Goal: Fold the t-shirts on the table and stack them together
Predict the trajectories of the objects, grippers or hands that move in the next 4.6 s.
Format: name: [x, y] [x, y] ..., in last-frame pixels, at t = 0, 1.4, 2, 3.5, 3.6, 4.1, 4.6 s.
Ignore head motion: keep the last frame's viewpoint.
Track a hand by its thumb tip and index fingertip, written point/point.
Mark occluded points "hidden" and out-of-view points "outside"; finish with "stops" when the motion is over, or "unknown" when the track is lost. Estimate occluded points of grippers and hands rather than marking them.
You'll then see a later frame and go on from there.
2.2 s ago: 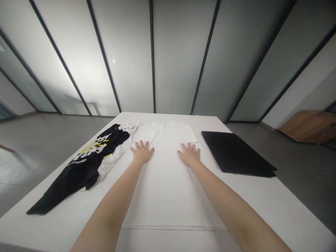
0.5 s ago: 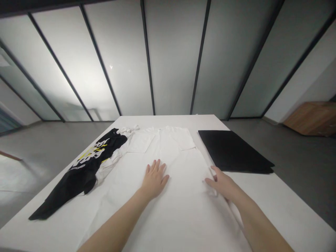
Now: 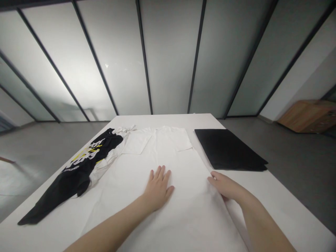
white t-shirt: hidden [155, 166] [154, 166] [150, 157] [150, 158] [149, 158] [147, 159]
left hand: [173, 188]/[170, 172] [163, 144]/[162, 145] [159, 148]/[160, 142] unknown

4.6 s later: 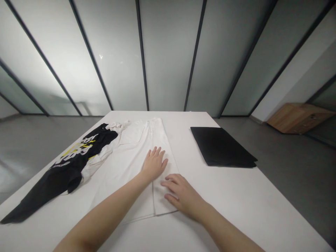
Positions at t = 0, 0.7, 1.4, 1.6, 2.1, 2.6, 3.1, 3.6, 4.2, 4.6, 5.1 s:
white t-shirt: [143, 155] [142, 157] [143, 165] [142, 165] [144, 168] [142, 175] [144, 175] [144, 174] [144, 175] [143, 175] [146, 168]
left hand: [166, 161]/[165, 153] [177, 166]/[172, 155] [184, 191]/[182, 179] [176, 156]/[175, 150] [177, 160]/[173, 152] [166, 171]/[167, 165] [164, 173]/[167, 167] [170, 176]/[174, 172] [177, 184]/[173, 171] [166, 181]/[165, 175] [166, 187]/[161, 171]
right hand: [166, 198]/[162, 187] [183, 170]/[181, 176] [182, 170]/[180, 175] [185, 167]/[182, 168] [188, 163]/[185, 166] [177, 171]/[171, 165] [168, 150]/[173, 142] [169, 141]/[174, 135] [171, 142]/[170, 139] [169, 164]/[168, 156] [162, 151]/[165, 143]

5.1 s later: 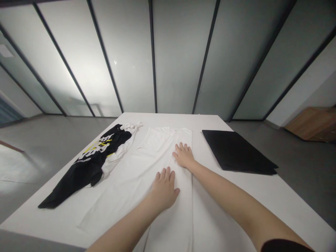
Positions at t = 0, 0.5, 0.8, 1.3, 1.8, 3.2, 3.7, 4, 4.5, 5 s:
white t-shirt: [159, 168] [159, 161] [160, 161] [159, 161] [161, 153] [168, 148] [169, 152] [169, 153] [170, 158] [171, 160]
left hand: [179, 188]/[173, 172] [187, 193]/[180, 175] [187, 190]/[180, 174] [170, 183]/[172, 178] [167, 178]/[169, 175] [163, 172]/[162, 167] [161, 170]/[160, 165] [159, 174]/[158, 171] [160, 181]/[154, 186] [163, 195]/[155, 200]
right hand: [174, 153]/[176, 145] [175, 142]/[175, 136] [176, 145]/[175, 145] [175, 168]/[174, 158] [170, 157]/[173, 148] [183, 162]/[183, 154] [184, 175]/[183, 163] [186, 187]/[183, 171] [191, 183]/[199, 193] [187, 188]/[197, 196]

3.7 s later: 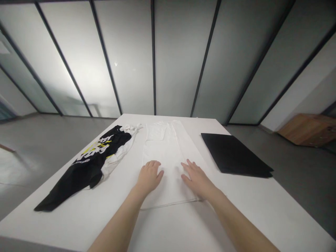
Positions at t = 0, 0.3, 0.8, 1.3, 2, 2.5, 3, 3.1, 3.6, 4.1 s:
white t-shirt: [170, 154] [170, 155] [171, 160] [171, 162] [175, 165] [175, 165] [177, 165] [180, 165] [185, 163] [172, 163]
left hand: [161, 172]/[160, 167] [160, 176]/[159, 174] [161, 183]/[155, 188] [164, 198]/[156, 202] [146, 152]/[143, 150] [148, 147]/[147, 144] [154, 140]/[153, 140] [157, 138]/[157, 138] [174, 149]/[175, 145] [159, 143]/[159, 143]
right hand: [184, 177]/[183, 166] [186, 189]/[183, 174] [192, 186]/[199, 196] [188, 190]/[197, 198] [157, 225]/[150, 219] outside/[141, 244] [188, 225]/[179, 227] [203, 220]/[194, 224] [204, 216]/[197, 215] [194, 222]/[186, 221]

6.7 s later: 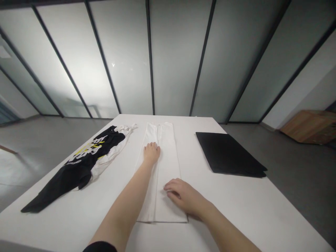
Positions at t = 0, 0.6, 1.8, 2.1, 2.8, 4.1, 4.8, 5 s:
white t-shirt: [159, 158] [166, 185] [168, 181] [169, 182] [167, 167] [165, 153] [164, 169] [164, 190]
left hand: [158, 147]/[156, 145] [164, 184]/[167, 173] [170, 190]/[168, 171] [169, 190]/[164, 171] [168, 164]/[160, 153] [163, 143]/[160, 142] [169, 170]/[167, 164] [168, 179]/[165, 177]
right hand: [170, 194]/[163, 192] [165, 181]/[159, 181] [167, 143]/[167, 140] [170, 167]/[170, 157] [161, 151]/[161, 144] [168, 149]/[169, 143] [172, 172]/[168, 162] [172, 185]/[170, 184]

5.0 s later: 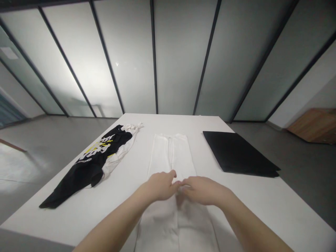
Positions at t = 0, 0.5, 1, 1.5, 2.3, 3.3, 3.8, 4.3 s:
white t-shirt: [174, 189] [172, 194] [173, 204] [174, 203] [174, 188] [174, 181] [175, 194] [172, 167]
left hand: [178, 179]/[174, 177] [163, 155]/[163, 156] [158, 156]/[154, 157] [159, 151]/[161, 159] [157, 144]/[156, 148] [159, 147]/[159, 148] [155, 161]/[155, 161] [156, 146]/[151, 143]
right hand: [183, 185]/[179, 184] [180, 160]/[179, 161] [191, 162]/[195, 166] [190, 159]/[195, 163] [190, 146]/[189, 149] [187, 152]/[185, 146] [193, 168]/[185, 162] [186, 153]/[185, 146]

